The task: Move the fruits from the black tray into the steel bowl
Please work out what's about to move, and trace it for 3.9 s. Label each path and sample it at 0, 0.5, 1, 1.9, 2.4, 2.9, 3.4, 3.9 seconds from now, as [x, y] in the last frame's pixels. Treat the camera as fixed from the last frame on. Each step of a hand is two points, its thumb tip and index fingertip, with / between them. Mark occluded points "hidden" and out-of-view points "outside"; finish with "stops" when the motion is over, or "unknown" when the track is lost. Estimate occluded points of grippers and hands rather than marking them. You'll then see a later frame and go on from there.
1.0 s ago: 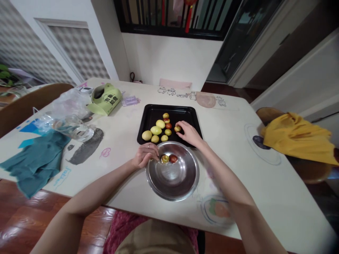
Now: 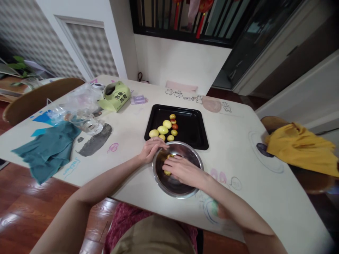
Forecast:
pale yellow-green jujube: [171, 138] [171, 138] [171, 138] [171, 138] [186, 134] [187, 127] stops
yellow jujube with a brown spot: [162, 138] [162, 138] [161, 136] [163, 136] [165, 137] [164, 134] [181, 164] [186, 165]
left hand: [157, 146]/[168, 149] [163, 140]/[166, 135] [163, 142]/[166, 137] [164, 147]/[169, 141] [166, 146]/[168, 143] [163, 140]/[168, 137] [171, 167]/[183, 165] [170, 162]/[176, 161]
right hand: [170, 173]/[164, 172] [194, 163]/[188, 160] [203, 157]/[196, 157] [203, 156]/[196, 158] [203, 157]/[196, 158] [201, 158]/[194, 158] [185, 169]/[185, 160] [182, 169]/[180, 160]

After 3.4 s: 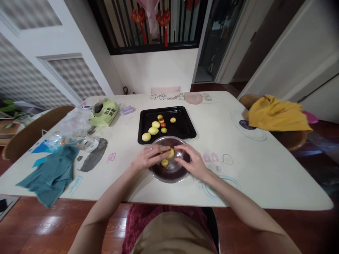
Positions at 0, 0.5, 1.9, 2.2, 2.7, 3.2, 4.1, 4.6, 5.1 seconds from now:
pale yellow-green jujube: [173, 120] [173, 120] [173, 120] [173, 120] [174, 125] [172, 135] [168, 160] stops
yellow jujube with a brown spot: [171, 153] [178, 154] [177, 160] stops
left hand: [164, 158]/[172, 153] [162, 155]/[168, 153] [165, 169]/[169, 167] [166, 171]/[168, 167] [164, 168]/[167, 165] [161, 163]/[164, 164] [159, 159]/[164, 161] [157, 158]/[166, 157] [158, 161]/[166, 159]
right hand: [176, 157]/[174, 149] [176, 160]/[172, 151] [177, 146]/[178, 149] [177, 124]/[173, 122] [174, 127]/[171, 124] [172, 139]/[169, 134] [173, 148]/[172, 151] [170, 129]/[163, 128] [166, 134]/[162, 134]

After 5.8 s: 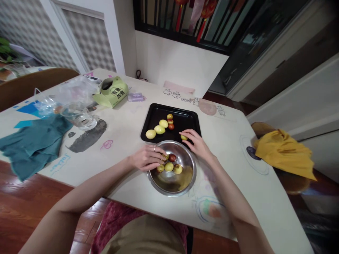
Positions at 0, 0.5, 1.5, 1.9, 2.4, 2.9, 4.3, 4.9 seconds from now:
green jujube: [184, 137] [180, 159] hidden hidden [178, 160] stops
dark red jujube: [171, 126] [171, 126] [171, 126] [171, 126] [171, 126] [172, 129] [166, 176] [163, 177]
right hand: [183, 140]/[178, 134] [180, 162]/[175, 161] [170, 178]/[169, 167] [170, 169]/[169, 162] [181, 140]/[177, 136] [175, 133]/[169, 127] [169, 179]/[162, 178] [165, 180]/[162, 183]

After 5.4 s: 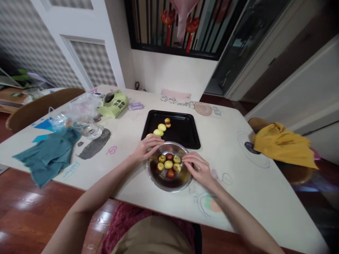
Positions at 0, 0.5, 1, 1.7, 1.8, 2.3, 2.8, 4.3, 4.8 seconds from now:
red and yellow jujube: [168, 125] [168, 127] [167, 129] [164, 172] stops
yellow and russet jujube: [167, 121] [170, 122] [175, 128] [176, 131] [176, 131] [176, 131] [176, 131] [174, 127] [184, 155]
left hand: [159, 147]/[165, 145] [168, 126]/[171, 125] [173, 131]/[176, 126] [163, 175]/[169, 171] [163, 175]/[169, 172] [163, 176]/[169, 171] [167, 172]/[170, 165] [161, 157]/[166, 162] [161, 157]/[165, 161]
right hand: [185, 163]/[181, 164] [192, 161]/[187, 161] [192, 163]/[186, 162] [190, 163]/[184, 163] [190, 163]/[184, 164] [190, 164]/[184, 166] [190, 164]/[185, 166] [174, 131]/[173, 126] [183, 159]/[180, 151]

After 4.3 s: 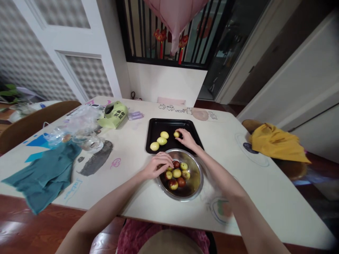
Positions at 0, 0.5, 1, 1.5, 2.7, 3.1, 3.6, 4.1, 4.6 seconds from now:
yellow and russet jujube: [177, 134] [193, 162] [191, 177] [190, 180] stops
dull yellow passion fruit: [155, 146] [155, 146] [155, 146] [155, 146] hidden [155, 146] [155, 146] [166, 150] [173, 166]
left hand: [170, 166]/[174, 170] [170, 166]/[174, 170] [170, 168]/[173, 171] [171, 167]/[173, 171] [163, 153]/[167, 151] [158, 149]/[156, 140] [156, 148]/[155, 141] [167, 156]/[166, 145] [173, 174]/[174, 161]
right hand: [176, 138]/[175, 133] [191, 165]/[187, 158] [189, 185]/[184, 175] [189, 189]/[186, 183] [190, 181]/[183, 179] stops

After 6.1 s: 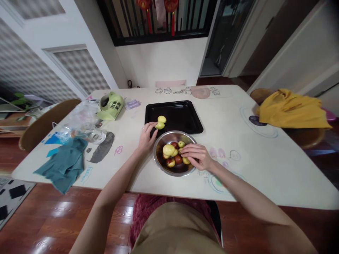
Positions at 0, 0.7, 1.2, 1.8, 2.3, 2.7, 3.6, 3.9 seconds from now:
yellow-green passion fruit: [159, 126] [159, 126] [174, 138] [182, 148] [182, 145] [180, 145] stops
left hand: [158, 131]/[159, 125] [162, 129]/[160, 122] [176, 145]/[175, 134] [183, 154]/[186, 145] [172, 154]/[176, 147] [172, 156]/[176, 149] [159, 127]/[161, 118] [162, 126]/[166, 118]
right hand: [187, 157]/[181, 158] [188, 157]/[181, 159] [190, 153]/[182, 147] [181, 153]/[183, 142] [181, 151]/[180, 142] [181, 152]/[179, 142] [190, 147]/[184, 145] [190, 149]/[184, 148]

